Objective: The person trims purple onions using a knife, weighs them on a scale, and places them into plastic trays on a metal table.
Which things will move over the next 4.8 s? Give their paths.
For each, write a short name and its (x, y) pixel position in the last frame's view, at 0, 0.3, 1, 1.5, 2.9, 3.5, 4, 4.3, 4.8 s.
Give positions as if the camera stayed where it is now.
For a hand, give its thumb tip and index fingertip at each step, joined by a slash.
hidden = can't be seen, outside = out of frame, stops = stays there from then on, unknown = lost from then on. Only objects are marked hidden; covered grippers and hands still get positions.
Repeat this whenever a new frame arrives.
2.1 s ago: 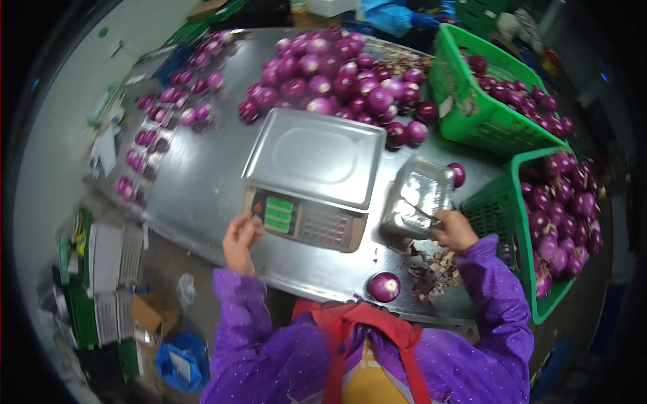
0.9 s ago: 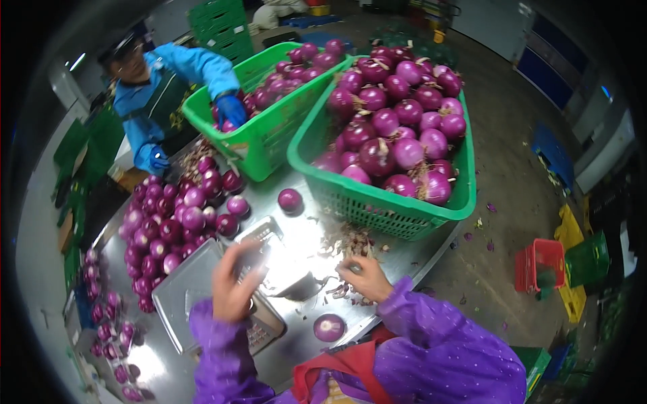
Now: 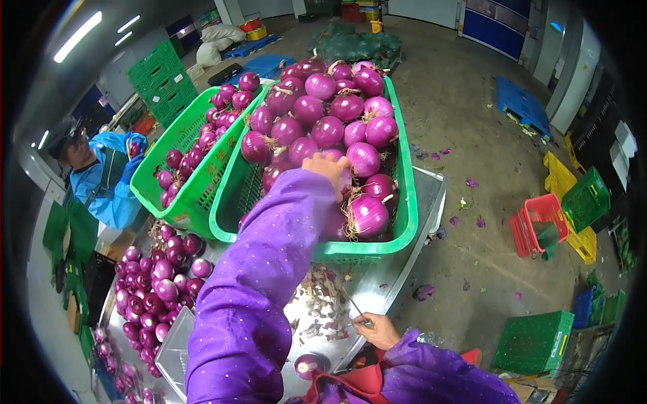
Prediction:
knife with wooden handle: (359, 312) (359, 312) (291, 325) (309, 322) (316, 322) (300, 314) (313, 323) (316, 322) (329, 333)
light purple onion: (332, 166) (327, 161) (275, 348) (284, 348) (267, 357) (273, 350) (259, 357) (262, 357) (173, 364)
left hand: (336, 199)/(342, 162) (333, 177)/(322, 142) (275, 340)/(280, 317) (292, 341)/(288, 320) (294, 351)/(255, 327) (277, 339)/(278, 322) (283, 352)/(256, 330) (261, 350)/(272, 328) (182, 350)/(167, 357)
right hand: (355, 327)/(354, 323) (356, 329)/(355, 326) (318, 329)/(309, 320) (323, 329)/(320, 320) (309, 344)/(303, 330) (304, 338)/(296, 314) (328, 332)/(324, 325) (326, 329)/(323, 324) (329, 337)/(328, 333)

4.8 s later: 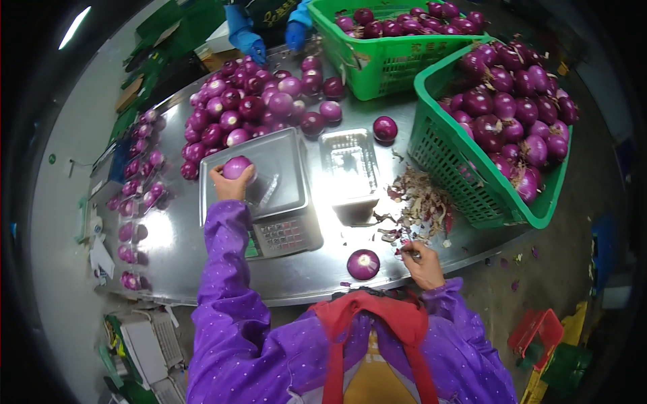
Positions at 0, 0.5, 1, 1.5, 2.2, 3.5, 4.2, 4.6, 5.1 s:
knife with wooden handle: (406, 250) (415, 253) (434, 281) (430, 252) (270, 163) (288, 180) (194, 248) (211, 207) (259, 153)
clear plastic tray: (255, 186) (255, 186) (255, 186) (255, 186) (255, 186) (249, 184) (172, 260) (159, 234) (150, 181)
light purple onion: (238, 170) (264, 163) (264, 163) hidden hidden (223, 176) (164, 262) (153, 236) (146, 185)
purple onion: (384, 128) (384, 128) (355, 132) (303, 142) (261, 180) (258, 180) (177, 253) (165, 228) (156, 177)
left hand: (251, 165)/(223, 163) (303, 140)/(291, 121) (396, 143)/(396, 121) (308, 165)/(310, 117) (263, 204)/(261, 162) (241, 179)/(233, 165) (187, 260)/(171, 269) (180, 224)/(160, 236) (168, 173)/(149, 184)
right hand: (404, 254)/(404, 250) (409, 256)/(410, 253) (426, 279)/(426, 277) (421, 253)/(421, 253) (262, 195)/(272, 160) (268, 181)/(291, 174) (188, 255)/(197, 247) (206, 231)/(212, 226) (248, 179)/(257, 177)

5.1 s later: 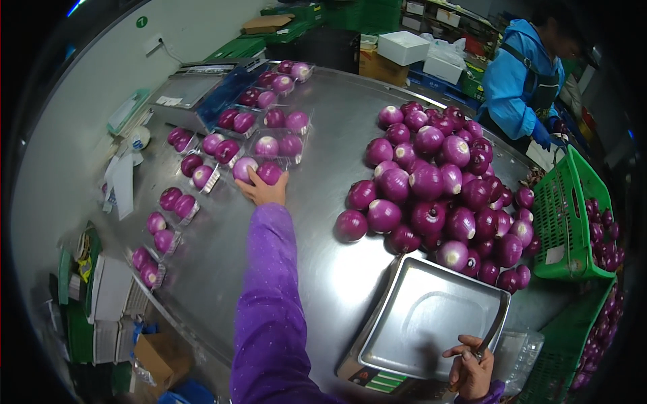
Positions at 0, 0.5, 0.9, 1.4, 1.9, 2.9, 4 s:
knife with wooden handle: (492, 328) (510, 337) (533, 377) outside outside outside outside
clear plastic tray: (259, 175) (292, 135) (292, 135) (292, 135) (292, 135) hidden hidden
light purple onion: (246, 170) (281, 128) (281, 128) (281, 128) (281, 128) hidden hidden
purple onion: (270, 174) (299, 136) (299, 136) (299, 136) (299, 136) hidden hidden
clear plastic tray: hidden hidden (520, 354) (507, 345) (518, 345) (487, 371) (487, 371)
purple onion: (598, 310) (598, 310) (598, 310) (598, 310) (598, 310) hidden (574, 374)
left hand: (285, 175)/(246, 166) (301, 160)/(274, 151) (384, 248)/(385, 224) (482, 379)/(485, 376) (487, 380)/(493, 378) (569, 328)/(577, 296) (567, 386)/(583, 347)
right hand: (466, 350)/(461, 338) (485, 356)/(480, 349) (510, 388)/(510, 384) outside outside outside outside

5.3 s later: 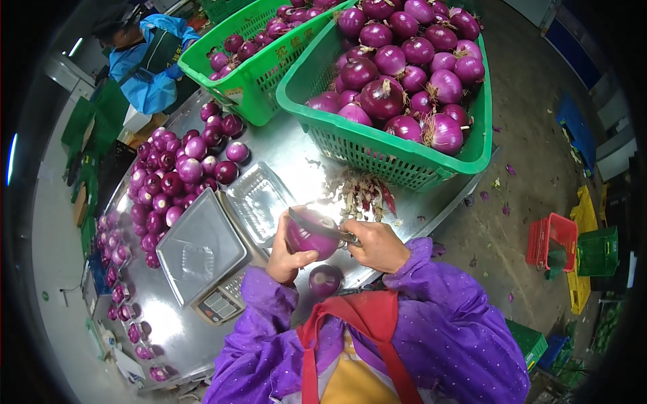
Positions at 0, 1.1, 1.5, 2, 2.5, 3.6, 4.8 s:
knife with wooden handle: (329, 231) (335, 209) (313, 225) (326, 235) (381, 217) (367, 239) (321, 201)
purple onion: (312, 235) (310, 235) (306, 229) (319, 252) (309, 258) (185, 256) (185, 256)
dark purple onion: (359, 73) (359, 73) (359, 73) (359, 73) (359, 73) (353, 67) (314, 216)
left hand: (314, 253)/(304, 209) (325, 258)/(293, 211) (320, 248)/(293, 210) (285, 235)/(316, 222) (276, 246)/(304, 239) (360, 80)/(333, 59) (307, 223)/(312, 199)
right hand: (351, 244)/(345, 230) (340, 223)/(327, 226) (345, 230)/(345, 220) (354, 237)/(348, 227) (378, 225)/(375, 216) (372, 256)/(371, 250) (347, 218)/(349, 208)

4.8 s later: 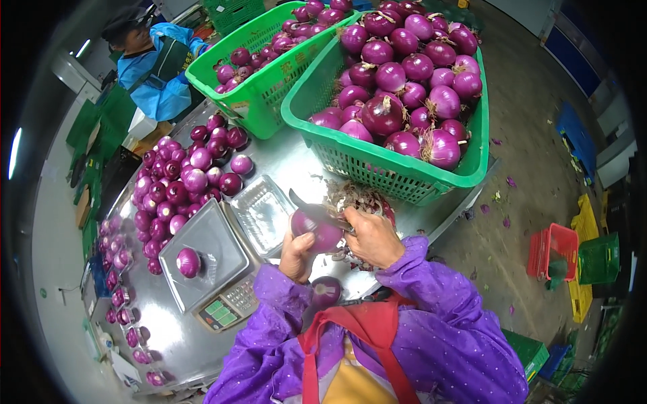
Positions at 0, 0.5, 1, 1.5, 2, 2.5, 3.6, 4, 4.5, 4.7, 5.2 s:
knife with wooden handle: (323, 214) (370, 230) (351, 223) (349, 234) (350, 231) (332, 238) (339, 248) (217, 240) (199, 248) (213, 238) (193, 253)
clear plastic tray: (198, 265) (198, 265) (198, 265) (198, 265) (198, 265) (198, 265) (198, 265) (198, 265) (198, 265) (198, 265) (184, 288)
purple onion: (188, 263) (188, 263) (188, 263) (188, 263) (188, 263) (188, 263) (188, 263) (188, 263) (190, 254) (191, 253) (177, 282)
dark purple onion: (316, 228) (310, 235) (318, 237) (320, 235) (304, 242) (307, 247) (248, 269) (220, 265) (212, 263) (210, 260) (205, 278)
left hand: (310, 234)/(315, 212) (315, 251)/(298, 212) (336, 257)/(309, 213) (291, 240)/(310, 223) (287, 243)/(297, 223) (298, 262)/(292, 227) (244, 273)/(234, 266) (214, 282)/(200, 274) (200, 267)/(184, 246) (195, 263)/(180, 246) (181, 288)/(171, 281)
right hand: (349, 231)/(350, 221) (363, 242)/(362, 230) (338, 231)/(342, 219) (340, 251)/(343, 218) (345, 239)/(345, 230) (346, 249)/(344, 238) (332, 261)/(328, 242) (220, 272)/(216, 249) (210, 269)/(201, 248) (210, 253)/(208, 237) (198, 280)/(202, 263)

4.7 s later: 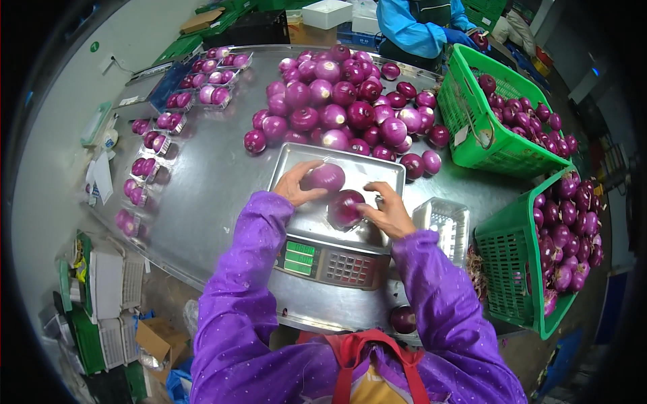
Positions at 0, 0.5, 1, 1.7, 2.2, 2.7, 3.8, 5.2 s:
knife with wooden handle: (376, 199) (345, 190) (245, 240) (445, 259) (430, 259) (438, 244) (472, 248) (456, 312)
clear plastic tray: (337, 198) (298, 209) (215, 255) (193, 134) (193, 134) (193, 134) (193, 134) hidden
purple onion: (327, 179) (287, 190) (204, 248) (188, 129) (188, 129) (188, 129) (188, 129) hidden
dark purple onion: (346, 208) (321, 215) (231, 257) (197, 137) (197, 137) (197, 137) (197, 137) hidden
clear plastic tray: (444, 228) (444, 228) (444, 228) (444, 228) (440, 235) (452, 236) (471, 252) (457, 245)
left hand: (324, 193)/(320, 160) (289, 202)/(275, 179) (217, 256)/(194, 249) (220, 151)/(196, 145) (247, 184)/(238, 166) (399, 257)/(414, 264) (428, 248)/(434, 250) (523, 246)/(523, 236)
right hand: (362, 208)/(369, 190) (328, 219)/(335, 202) (236, 254)/(241, 250) (433, 261)/(440, 243) (442, 277)/(444, 271) (442, 272)/(439, 264) (458, 284)/(455, 280) (450, 324)/(447, 320)

